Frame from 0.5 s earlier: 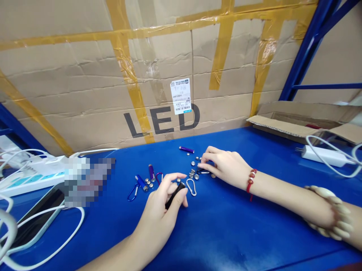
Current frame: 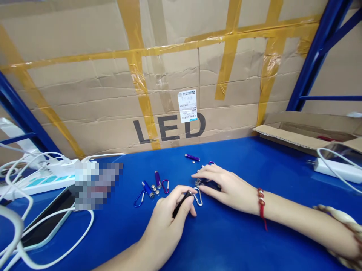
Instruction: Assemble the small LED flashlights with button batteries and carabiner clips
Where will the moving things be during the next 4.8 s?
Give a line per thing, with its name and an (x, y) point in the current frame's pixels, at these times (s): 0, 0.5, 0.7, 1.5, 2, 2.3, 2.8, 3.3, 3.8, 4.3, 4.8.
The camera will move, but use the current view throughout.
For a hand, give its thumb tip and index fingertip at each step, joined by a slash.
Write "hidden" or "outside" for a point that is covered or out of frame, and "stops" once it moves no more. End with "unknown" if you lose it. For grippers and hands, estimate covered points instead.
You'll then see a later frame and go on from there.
left hand: (192, 195)/(198, 194) (191, 197)/(200, 199) (191, 198)/(199, 199) (193, 200)/(200, 201) stops
right hand: (200, 186)/(192, 178) (197, 186)/(191, 182) (196, 186)/(192, 182) (196, 189)/(190, 188) (196, 188)/(190, 188) (198, 187)/(190, 189) (199, 187)/(191, 188) (199, 187)/(192, 188) (199, 190)/(200, 188) (199, 185)/(196, 183) (203, 190)/(195, 184)

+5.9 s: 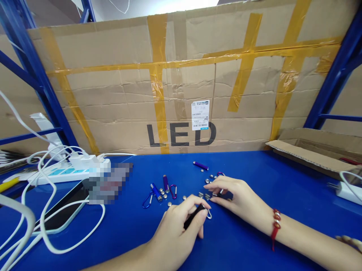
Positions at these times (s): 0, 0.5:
right hand: (212, 196)/(204, 190) (211, 193)/(210, 195)

